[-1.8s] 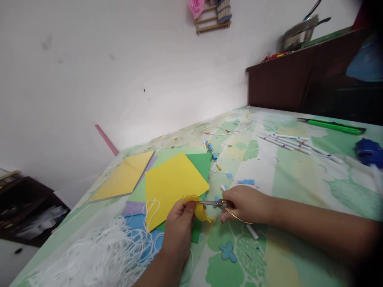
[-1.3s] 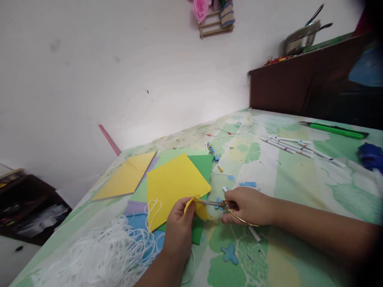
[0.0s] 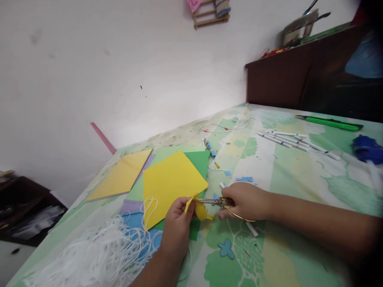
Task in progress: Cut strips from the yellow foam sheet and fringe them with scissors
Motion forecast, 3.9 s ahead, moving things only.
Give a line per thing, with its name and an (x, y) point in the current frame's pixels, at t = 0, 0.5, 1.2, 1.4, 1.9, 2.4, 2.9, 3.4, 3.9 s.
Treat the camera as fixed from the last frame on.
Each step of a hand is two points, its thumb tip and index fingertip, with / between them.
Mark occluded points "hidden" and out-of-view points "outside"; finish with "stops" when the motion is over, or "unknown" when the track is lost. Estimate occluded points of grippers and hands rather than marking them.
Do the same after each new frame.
left hand: (195, 200)/(196, 202) (194, 200)/(196, 199) (191, 199)/(192, 198) (190, 199)/(193, 199) (191, 199)/(194, 202) (194, 200)/(196, 202) (194, 201)/(196, 200) (192, 198)/(192, 199) (188, 197)/(189, 196)

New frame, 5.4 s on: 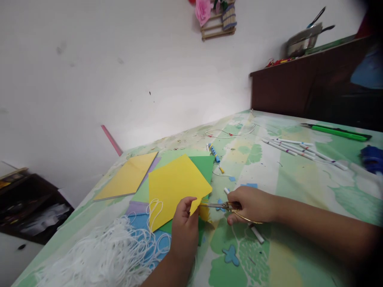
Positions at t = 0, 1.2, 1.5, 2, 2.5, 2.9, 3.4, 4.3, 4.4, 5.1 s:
gold-handled scissors: (228, 206) (227, 206) (232, 199) (226, 198) (233, 183) (231, 183) (226, 204) (231, 204) (230, 204) (230, 208)
fringed yellow foam strip: (202, 209) (201, 209) (201, 209) (216, 224) (215, 204) (210, 199) (190, 196) (196, 187) (196, 187) (202, 199)
right hand: (228, 223)/(239, 213) (228, 223)/(238, 213) (234, 211)/(241, 204) (218, 213)/(221, 209) (222, 198)/(228, 195) (223, 193)/(227, 198) (224, 217)/(237, 212) (230, 214)/(244, 219) (230, 215)/(244, 220) (228, 218)/(240, 220)

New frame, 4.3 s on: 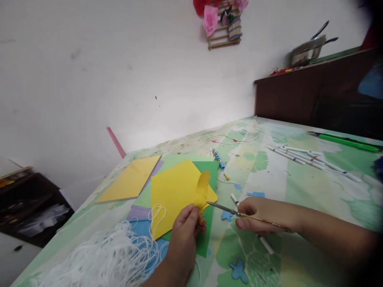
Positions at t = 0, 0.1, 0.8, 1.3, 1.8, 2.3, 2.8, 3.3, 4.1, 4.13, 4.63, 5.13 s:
gold-handled scissors: (238, 214) (238, 215) (237, 218) (236, 218) (236, 220) (235, 218) (237, 217) (239, 213) (238, 203) (238, 201) (238, 191) (236, 221)
fringed yellow foam strip: (202, 194) (201, 194) (208, 207) (208, 206) (208, 207) (208, 206) (208, 222) (207, 211) (210, 200) (211, 194) (218, 179) (207, 210)
left hand: (197, 207)/(198, 212) (197, 207)/(199, 212) (205, 211)/(209, 221) (204, 210)/(209, 222) (205, 210)/(209, 221) (204, 211)/(208, 217) (206, 210)/(209, 217) (204, 210)/(207, 217) (202, 209)/(204, 209) (202, 209)/(203, 209) (201, 205)/(200, 204) (199, 205)/(205, 201)
right hand: (238, 225)/(252, 231) (238, 226)/(252, 232) (236, 230)/(247, 232) (235, 229)/(246, 231) (237, 235)/(246, 233) (238, 235)/(247, 232) (238, 228)/(247, 231) (239, 221)/(244, 232) (237, 205)/(251, 224) (237, 200)/(251, 223) (239, 183)/(246, 211) (242, 231)/(253, 248)

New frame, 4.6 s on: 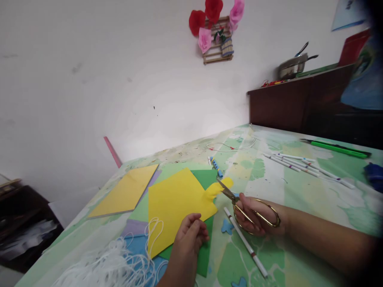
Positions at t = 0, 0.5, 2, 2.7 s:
gold-handled scissors: (237, 201) (236, 234) (223, 211) (245, 163)
fringed yellow foam strip: (217, 189) (206, 223) (214, 227) (238, 175)
left hand: (200, 217)/(199, 216) (198, 217)/(204, 213) (214, 226)/(210, 228) (224, 244)/(223, 230)
right hand: (237, 193)/(246, 223) (243, 245)/(255, 264) (217, 228)/(218, 218) (239, 165)/(238, 165)

